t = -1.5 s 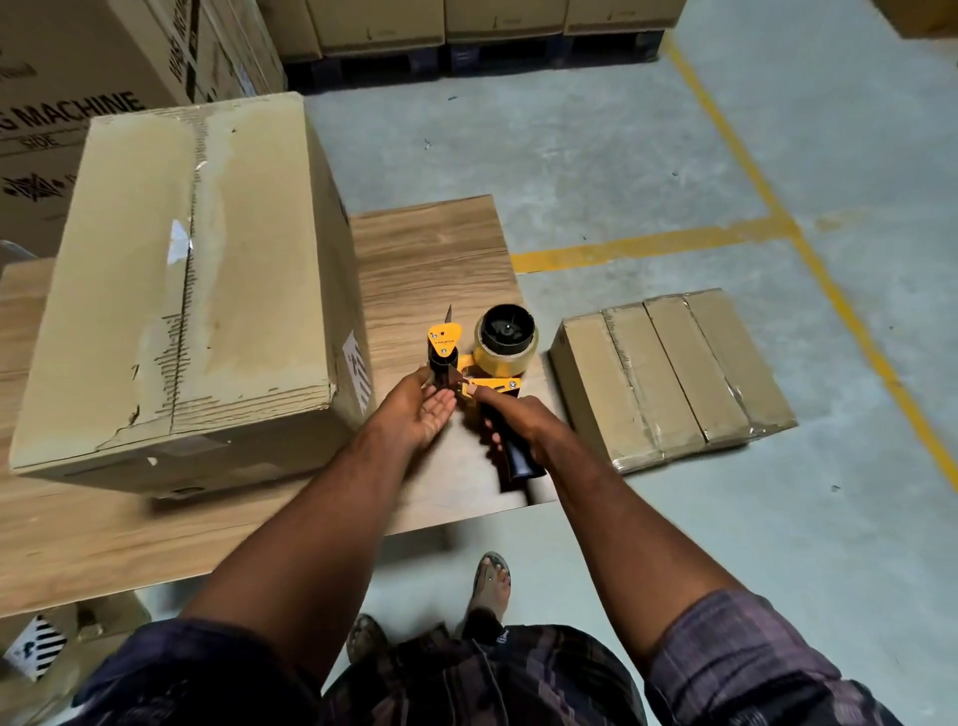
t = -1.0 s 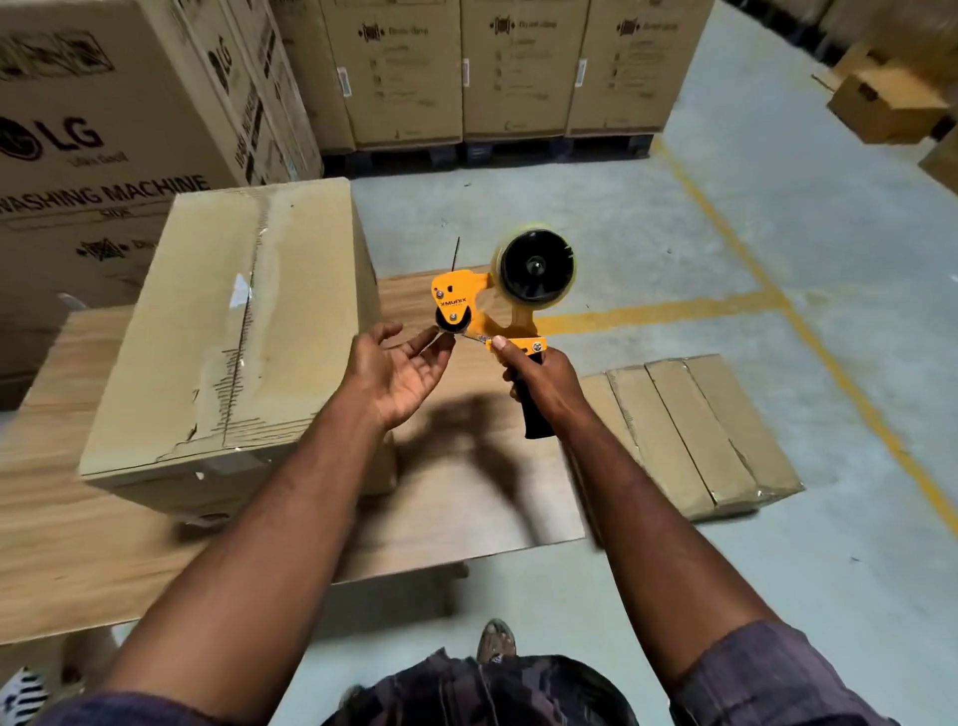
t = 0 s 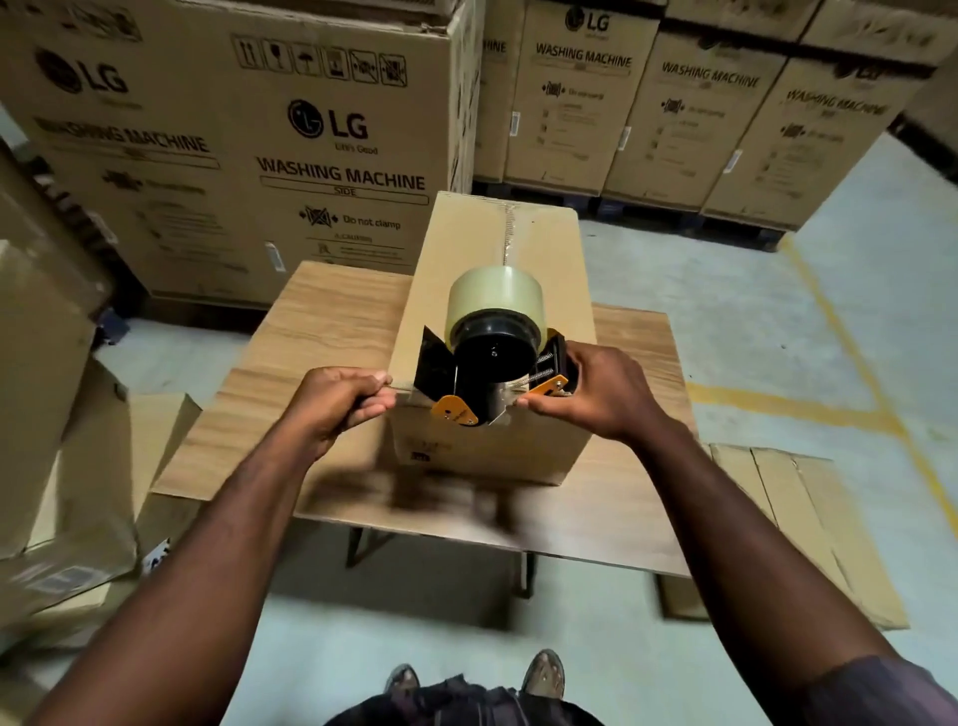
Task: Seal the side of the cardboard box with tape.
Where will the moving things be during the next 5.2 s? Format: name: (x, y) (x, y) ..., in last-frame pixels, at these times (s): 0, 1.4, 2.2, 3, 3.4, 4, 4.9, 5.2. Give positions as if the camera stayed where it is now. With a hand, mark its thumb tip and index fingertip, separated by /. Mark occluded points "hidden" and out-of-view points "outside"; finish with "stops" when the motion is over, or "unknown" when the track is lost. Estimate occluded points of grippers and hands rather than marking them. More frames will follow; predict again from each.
orange and black tape dispenser: (491, 359) (467, 356) (550, 379) (641, 395) (682, 403) (683, 416) (667, 413) (663, 414)
left hand: (381, 381)/(390, 382) (377, 371)/(379, 385) (429, 382)/(443, 367) (564, 445)/(551, 397) (562, 438)/(559, 386) (578, 438)/(599, 385) (579, 445)/(591, 391) (576, 448)/(590, 394)
right hand: (520, 393)/(545, 371) (489, 398)/(511, 376) (567, 425)/(576, 401) (636, 442)/(647, 426) (673, 451)/(687, 441) (679, 466)/(700, 459) (666, 462)/(692, 466) (677, 458)/(690, 443)

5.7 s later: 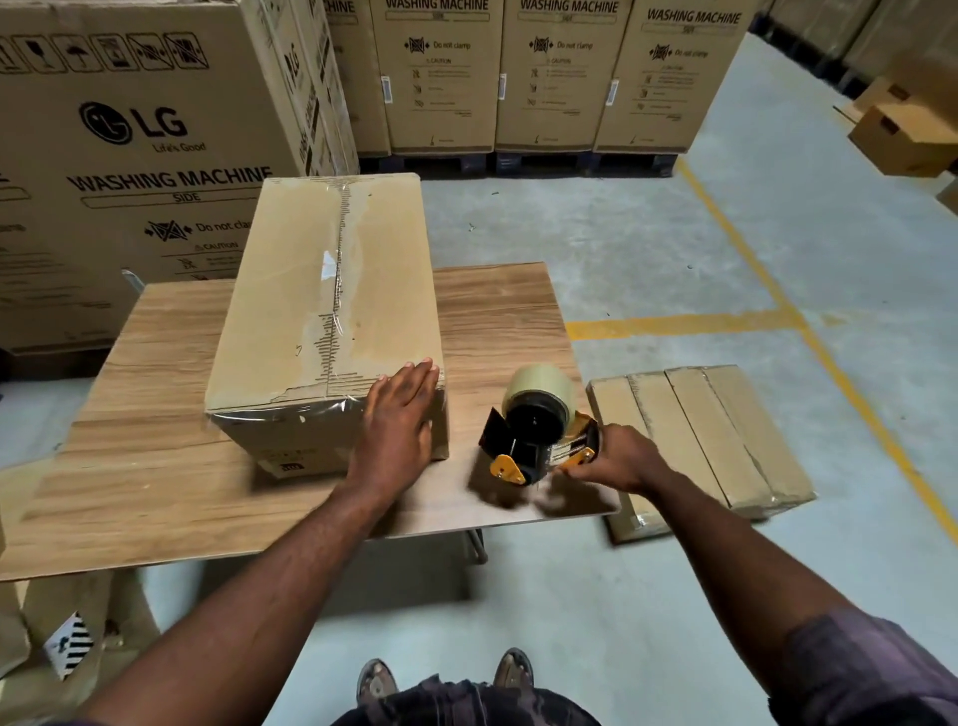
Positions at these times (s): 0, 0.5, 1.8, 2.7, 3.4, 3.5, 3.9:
orange and black tape dispenser: (539, 431) (549, 414) (536, 405) stops
left hand: (423, 428)/(432, 369) (427, 428)/(432, 366) (423, 422)/(432, 366) (405, 399)/(411, 371) (373, 397)/(367, 375) (361, 411)/(361, 379) (362, 411)/(361, 380)
right hand: (563, 472)/(582, 458) (529, 416)/(529, 446) (437, 396)/(449, 366) (456, 413)/(424, 355) (408, 393)/(404, 375) (420, 404)/(406, 375) (395, 395)/(389, 380)

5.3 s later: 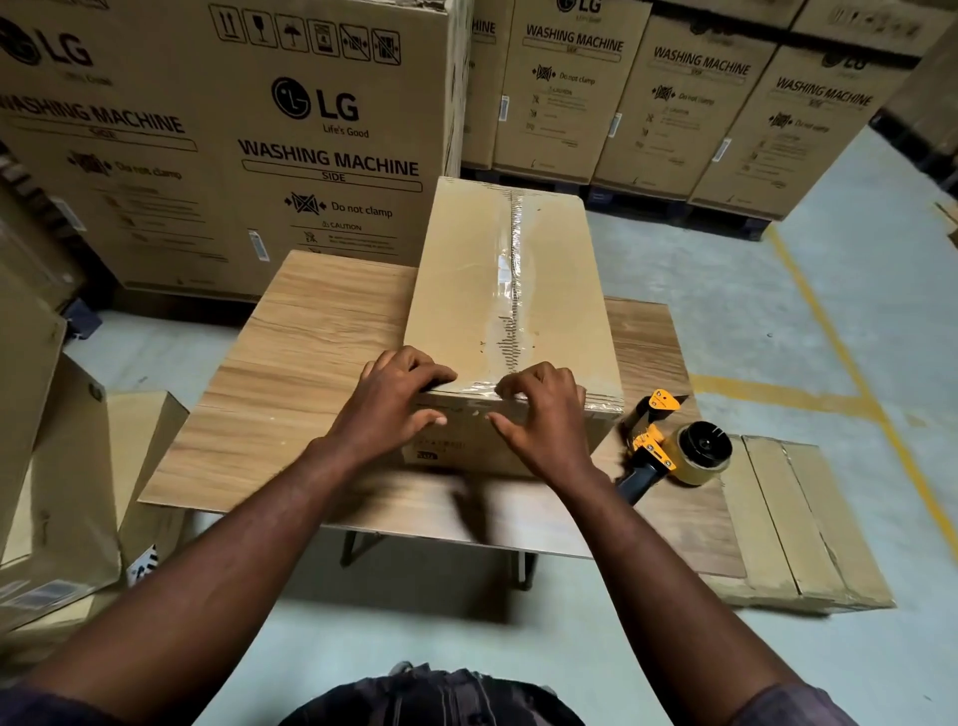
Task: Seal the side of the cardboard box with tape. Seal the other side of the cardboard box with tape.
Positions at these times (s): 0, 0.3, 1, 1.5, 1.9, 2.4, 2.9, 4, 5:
large taped cardboard box: (510, 317) (510, 317) (510, 317) (510, 317) (511, 320) (459, 315) (441, 345) (457, 300) (457, 305)
left hand: (443, 416)/(449, 373) (430, 408)/(429, 374) (407, 424)/(383, 386) (415, 460)/(404, 418) (416, 421)/(439, 357) (467, 466)/(455, 394) (505, 482)/(512, 429) (318, 351)/(311, 298) (310, 344)/(338, 290)
right hand: (493, 413)/(504, 392) (474, 410)/(479, 391) (403, 394)/(429, 371) (415, 401)/(430, 375) (438, 419)/(477, 367) (511, 396)/(511, 363) (500, 460)/(528, 392) (515, 336)/(564, 315) (353, 362)/(402, 342)

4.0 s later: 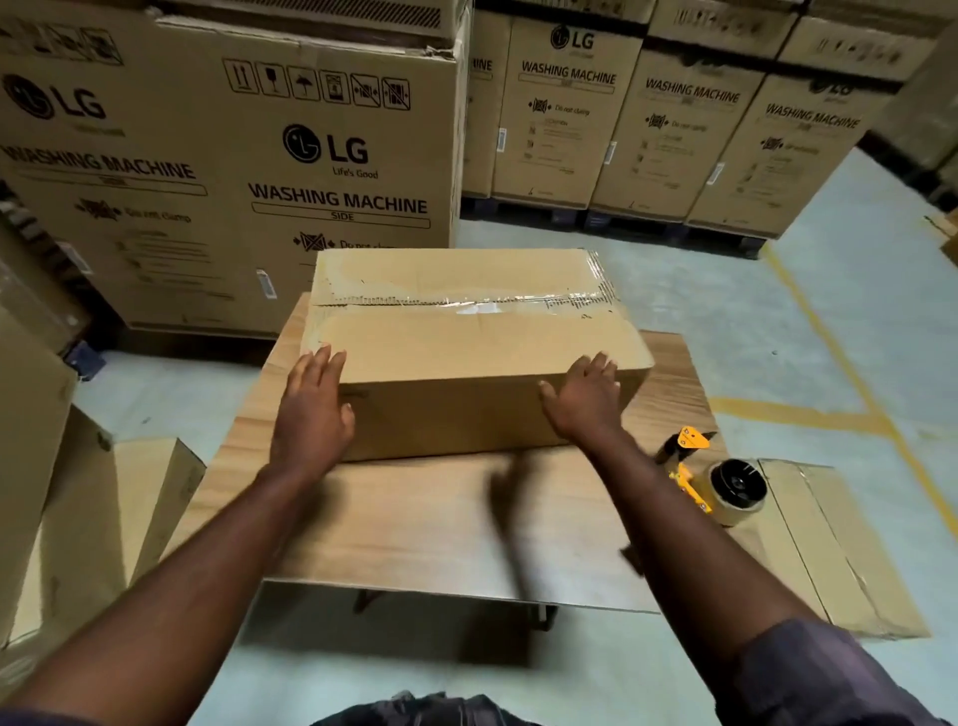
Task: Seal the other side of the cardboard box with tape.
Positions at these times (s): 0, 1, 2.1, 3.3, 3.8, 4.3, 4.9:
large taped cardboard box: (479, 344) (479, 349) (518, 358) stops
orange and black tape dispenser: (708, 482) (708, 482) (708, 482) (719, 505) (752, 438) (709, 384) (531, 391)
left hand: (344, 406)/(336, 352) (335, 398)/(362, 342) (508, 497)/(514, 452) (667, 507)/(679, 516) (700, 437)/(719, 447) (638, 420)/(656, 425) (441, 414)/(441, 425)
right hand: (544, 383)/(591, 359) (383, 419)/(429, 392) (628, 473)/(623, 460) (709, 513)/(721, 540) (755, 468)/(746, 487) (732, 450)/(743, 445) (574, 445)/(579, 413)

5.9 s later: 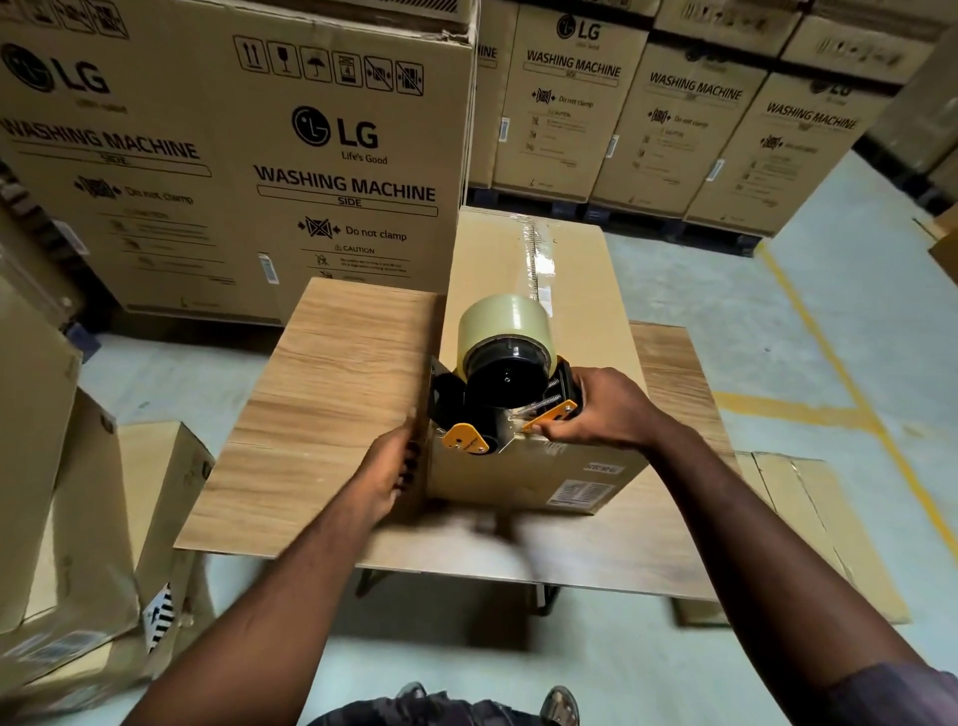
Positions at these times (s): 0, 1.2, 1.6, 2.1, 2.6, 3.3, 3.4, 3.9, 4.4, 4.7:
orange and black tape dispenser: (501, 382) (565, 397) (648, 407) (671, 418) (719, 436) (696, 455) (689, 450) (706, 498) (701, 480) (699, 479)
left hand: (418, 416)/(422, 442) (524, 467)/(497, 473) (526, 471)/(515, 400) (597, 480)/(589, 414) (655, 484)/(647, 414) (649, 491)/(648, 418) (649, 492)/(647, 418) (645, 494)/(646, 420) stops
right hand: (535, 429)/(544, 402) (606, 445)/(612, 430) (677, 462)/(685, 449) (690, 474)/(699, 466) (728, 491)/(751, 490) (721, 509)/(731, 508) (718, 505)/(729, 511) (709, 505)/(699, 540) (671, 500)/(676, 522) (653, 452)/(645, 434)

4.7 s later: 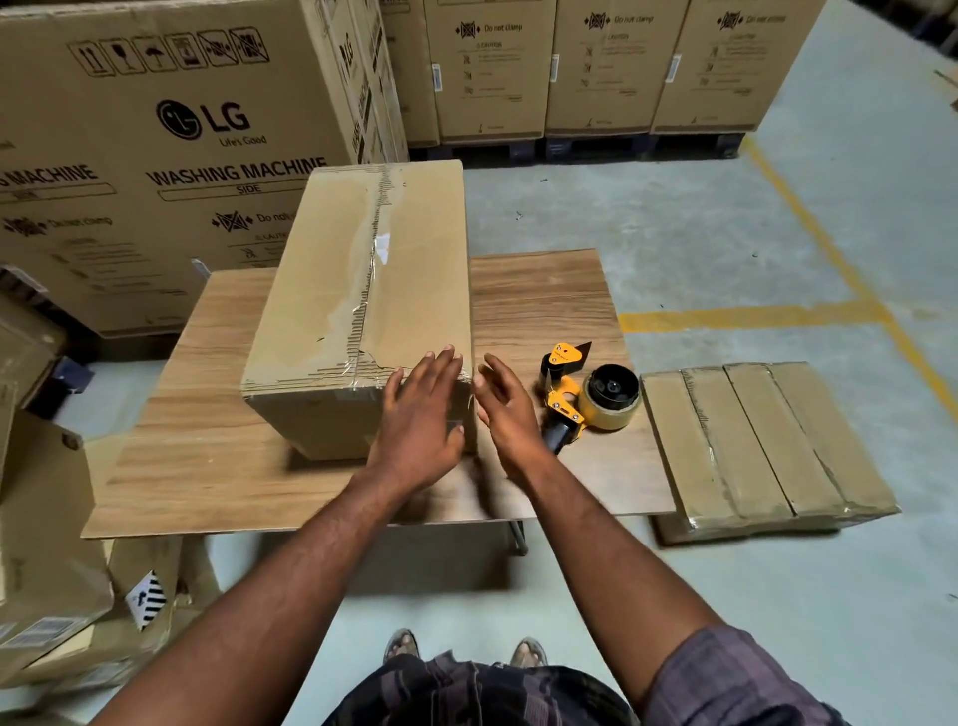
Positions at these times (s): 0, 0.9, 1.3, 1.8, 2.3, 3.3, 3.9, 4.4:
left hand: (460, 427)/(454, 352) (448, 379)/(444, 361) (433, 403)/(443, 363) (402, 399)/(410, 368) (379, 394)/(374, 373) (294, 397)/(293, 374) (267, 402)/(242, 372) (277, 433)/(264, 404)
right hand: (471, 381)/(480, 364) (459, 366)/(459, 344) (460, 393)/(462, 343) (436, 398)/(432, 362) (408, 391)/(407, 369) (325, 386)/(333, 376) (303, 395)/(311, 374) (243, 402)/(269, 373)

